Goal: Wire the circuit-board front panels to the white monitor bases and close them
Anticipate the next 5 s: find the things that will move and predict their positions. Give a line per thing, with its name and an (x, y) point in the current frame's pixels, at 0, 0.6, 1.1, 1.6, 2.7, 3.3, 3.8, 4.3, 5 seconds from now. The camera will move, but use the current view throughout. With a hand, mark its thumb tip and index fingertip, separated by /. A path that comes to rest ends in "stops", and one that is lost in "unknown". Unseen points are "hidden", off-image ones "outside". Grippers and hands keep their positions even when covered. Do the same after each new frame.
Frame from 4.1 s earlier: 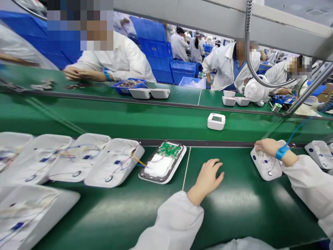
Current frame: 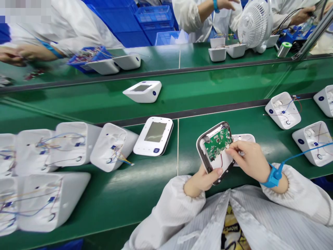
white monitor base with wires: (242, 144) (242, 144) (242, 144) (242, 144) (231, 150) (232, 147) (246, 141) stops
white front panel with circuit board: (215, 149) (216, 149) (218, 151) hidden (240, 200) (238, 202) (223, 170) (211, 146) (212, 146)
right hand: (227, 149)/(229, 154) (228, 149)/(228, 153) (225, 151)/(224, 128) (248, 142)/(249, 143) (225, 152)/(231, 158) (225, 145)/(220, 148) (233, 133)/(229, 137) (212, 154)/(214, 156) (209, 152)/(212, 153)

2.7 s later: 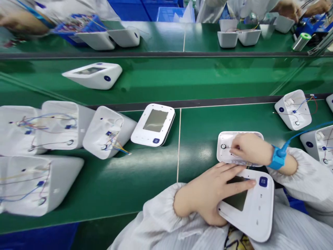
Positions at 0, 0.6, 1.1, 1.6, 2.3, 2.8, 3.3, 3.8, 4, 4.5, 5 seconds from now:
white monitor base with wires: (237, 147) (239, 145) (254, 139) stops
white front panel with circuit board: (246, 201) (245, 204) (230, 169) (218, 142) (219, 143) (224, 138) (224, 140) (226, 139) (226, 137) (225, 136) (224, 134)
left hand: (229, 229)/(256, 184) (229, 241)/(261, 189) unknown
right hand: (230, 149)/(236, 156) (232, 142)/(226, 144) (243, 130)/(237, 134) (219, 151)/(221, 154) (215, 148)/(219, 150) (215, 148)/(225, 150) (216, 144)/(225, 147) (219, 147)/(225, 148) (223, 147)/(224, 146) (224, 141)/(226, 143) (225, 140)/(226, 144)

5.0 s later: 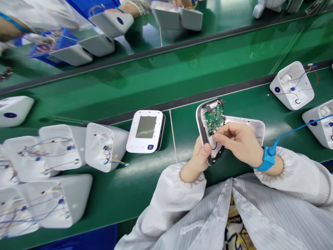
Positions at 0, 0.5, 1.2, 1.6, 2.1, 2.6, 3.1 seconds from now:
white front panel with circuit board: (211, 130) (213, 129) (213, 129) (211, 129) (218, 133) (230, 133) (220, 129)
left hand: (205, 144)/(219, 139) (208, 145)/(220, 137) (206, 146)/(223, 133) (206, 145)/(222, 132) (217, 144)/(223, 137) (213, 140)/(222, 137) (192, 116)/(192, 103)
right hand: (213, 136)/(215, 140) (216, 136)/(217, 139) (216, 136)/(218, 139) (215, 136)/(216, 140) (214, 135)/(209, 107) (267, 98)/(250, 95) (232, 124)/(229, 117)

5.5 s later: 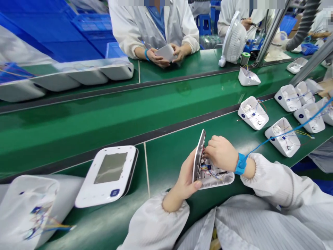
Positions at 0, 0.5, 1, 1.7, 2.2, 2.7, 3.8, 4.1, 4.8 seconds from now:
white monitor base with wires: (216, 174) (216, 174) (216, 174) (216, 174) (216, 174) (216, 174) (223, 175) (223, 174) (205, 172)
white front panel with circuit board: (199, 157) (201, 170) (201, 180) (203, 174) (202, 161) (205, 162) (221, 170) (222, 170) (201, 168)
white front panel with circuit board: (107, 175) (107, 175) (102, 177) (151, 96) (178, 51) stops
left hand: (200, 185)/(201, 148) (212, 198)/(208, 151) (221, 198)/(215, 150) (220, 194)/(214, 151) (207, 181)/(200, 142) (206, 189)/(200, 145) (217, 198)/(219, 158) (223, 191)/(219, 152) (196, 142)/(188, 129)
right hand: (203, 153)/(208, 155) (205, 121)/(205, 120) (96, 154)/(112, 149) unknown

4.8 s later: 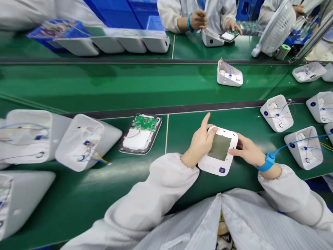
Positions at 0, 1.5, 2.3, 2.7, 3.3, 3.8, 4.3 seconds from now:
white monitor base with wires: (220, 156) (222, 151) (226, 161) (221, 124) (215, 80) stops
white front panel with circuit board: (219, 150) (213, 147) (210, 165) (204, 123) (195, 62) stops
white monitor base with wires: (229, 74) (229, 74) (229, 74) (229, 74) (171, 80) (219, 144) (230, 158)
left hand: (216, 127)/(210, 114) (234, 173)/(230, 144) (228, 168)/(227, 138) (213, 138)/(207, 122) (193, 121)/(191, 115) (216, 143)/(216, 125) (193, 136)/(191, 127)
right hand: (229, 153)/(226, 135) (217, 173)/(206, 146) (219, 135)/(217, 126) unknown

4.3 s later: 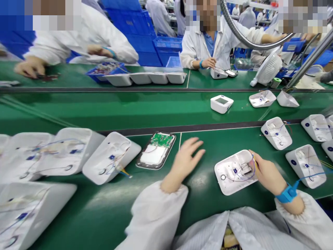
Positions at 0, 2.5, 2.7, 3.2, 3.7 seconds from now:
white front panel with circuit board: (156, 150) (196, 157) (199, 159) (192, 154) (185, 152)
white monitor base with wires: (237, 172) (264, 158) (253, 159) (229, 168) (237, 156)
left hand: (202, 151)/(200, 143) (187, 162)/(199, 150) (190, 158)/(208, 149) (181, 152)/(201, 143) (171, 150)/(189, 137)
right hand: (251, 159)/(247, 152) (227, 165)/(228, 172) (228, 164)/(229, 173) (242, 160)/(245, 166) (258, 160)/(251, 151)

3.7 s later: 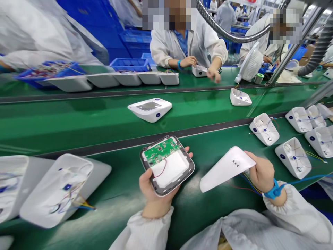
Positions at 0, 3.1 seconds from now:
left hand: (148, 167)/(172, 146) (157, 173)/(192, 160)
right hand: (250, 162)/(242, 153) (235, 152)/(233, 145)

